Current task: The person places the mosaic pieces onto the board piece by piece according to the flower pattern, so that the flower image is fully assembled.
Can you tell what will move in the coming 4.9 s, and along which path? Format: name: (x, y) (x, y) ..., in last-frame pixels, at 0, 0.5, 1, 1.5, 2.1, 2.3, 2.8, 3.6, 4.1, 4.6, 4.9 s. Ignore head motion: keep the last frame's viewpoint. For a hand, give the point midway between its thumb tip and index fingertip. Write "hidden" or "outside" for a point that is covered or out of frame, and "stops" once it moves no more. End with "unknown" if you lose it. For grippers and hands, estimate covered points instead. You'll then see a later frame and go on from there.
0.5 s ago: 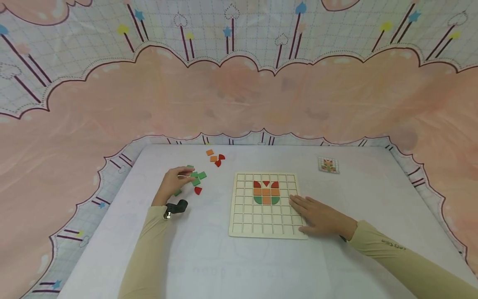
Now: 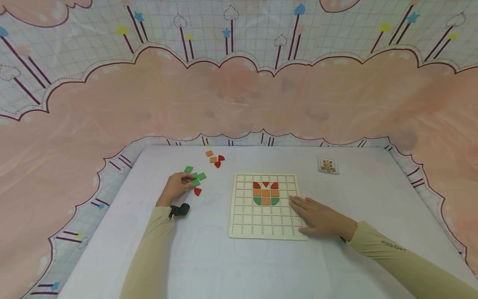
green square tile: (196, 183) (196, 182) (197, 183) (197, 183) (211, 181) (226, 183) (251, 199) (266, 210) stops
left hand: (190, 182) (188, 182) (189, 183) (189, 183) (206, 182) (219, 185) (244, 201) (259, 210) (260, 211) (259, 210) (252, 203)

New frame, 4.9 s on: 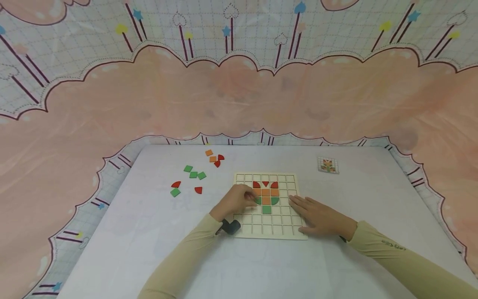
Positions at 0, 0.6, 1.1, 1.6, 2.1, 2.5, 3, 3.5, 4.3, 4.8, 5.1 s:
red quarter-circle tile: (199, 190) (199, 190) (199, 190) (199, 188) (205, 188) (206, 189) (209, 190) (211, 190) (249, 201) (255, 208) (256, 208)
left hand: (252, 202) (209, 186) (193, 189) (192, 187) (200, 190) (202, 189) (204, 190) (207, 190) (244, 202) (251, 210) (251, 210)

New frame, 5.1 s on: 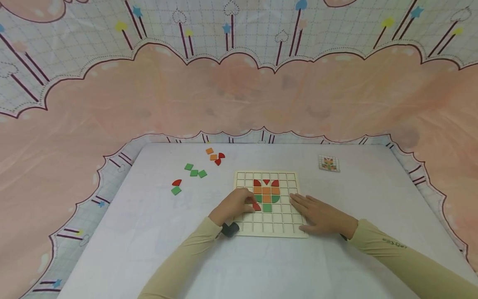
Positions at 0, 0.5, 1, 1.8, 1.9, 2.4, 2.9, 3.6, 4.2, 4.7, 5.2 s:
red quarter-circle tile: (218, 162) (218, 162) (218, 162) (218, 162) (218, 162) (218, 162) (219, 162) (226, 167) (227, 170) stops
left hand: (251, 208) (253, 209) (251, 209) (250, 207) (247, 202) (217, 165) (215, 165) (220, 168) (218, 172) (220, 175) (223, 173)

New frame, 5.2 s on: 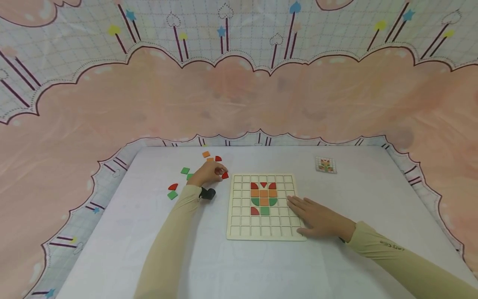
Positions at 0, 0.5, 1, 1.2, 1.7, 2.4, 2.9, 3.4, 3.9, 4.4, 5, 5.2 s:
red quarter-circle tile: (225, 176) (226, 177) (226, 176) (226, 176) (246, 180) (270, 204) (275, 211) stops
left hand: (220, 176) (221, 177) (221, 177) (222, 176) (241, 180) (266, 204) (270, 212) (269, 212) (269, 212) (269, 211) (243, 191) (228, 184)

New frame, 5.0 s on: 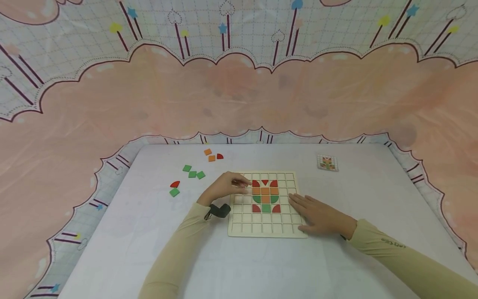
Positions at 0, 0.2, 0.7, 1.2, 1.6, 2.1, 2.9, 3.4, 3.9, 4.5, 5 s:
green square tile: (201, 175) (201, 175) (201, 175) (200, 175) (204, 176) (205, 177) (209, 177) (225, 186) (242, 200) (247, 207) (247, 208)
left hand: (244, 188) (230, 182) (203, 172) (196, 175) (199, 176) (199, 178) (204, 178) (220, 187) (236, 201) (242, 208) (241, 209)

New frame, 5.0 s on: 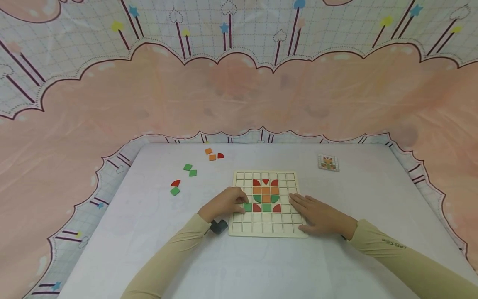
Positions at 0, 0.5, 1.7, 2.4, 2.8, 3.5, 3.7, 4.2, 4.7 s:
green square tile: (193, 174) (193, 174) (194, 174) (194, 175) (203, 175) (243, 181) (254, 186) (275, 199) (284, 206)
left hand: (241, 209) (223, 186) (190, 174) (188, 176) (197, 176) (237, 183) (248, 188) (269, 202) (278, 207)

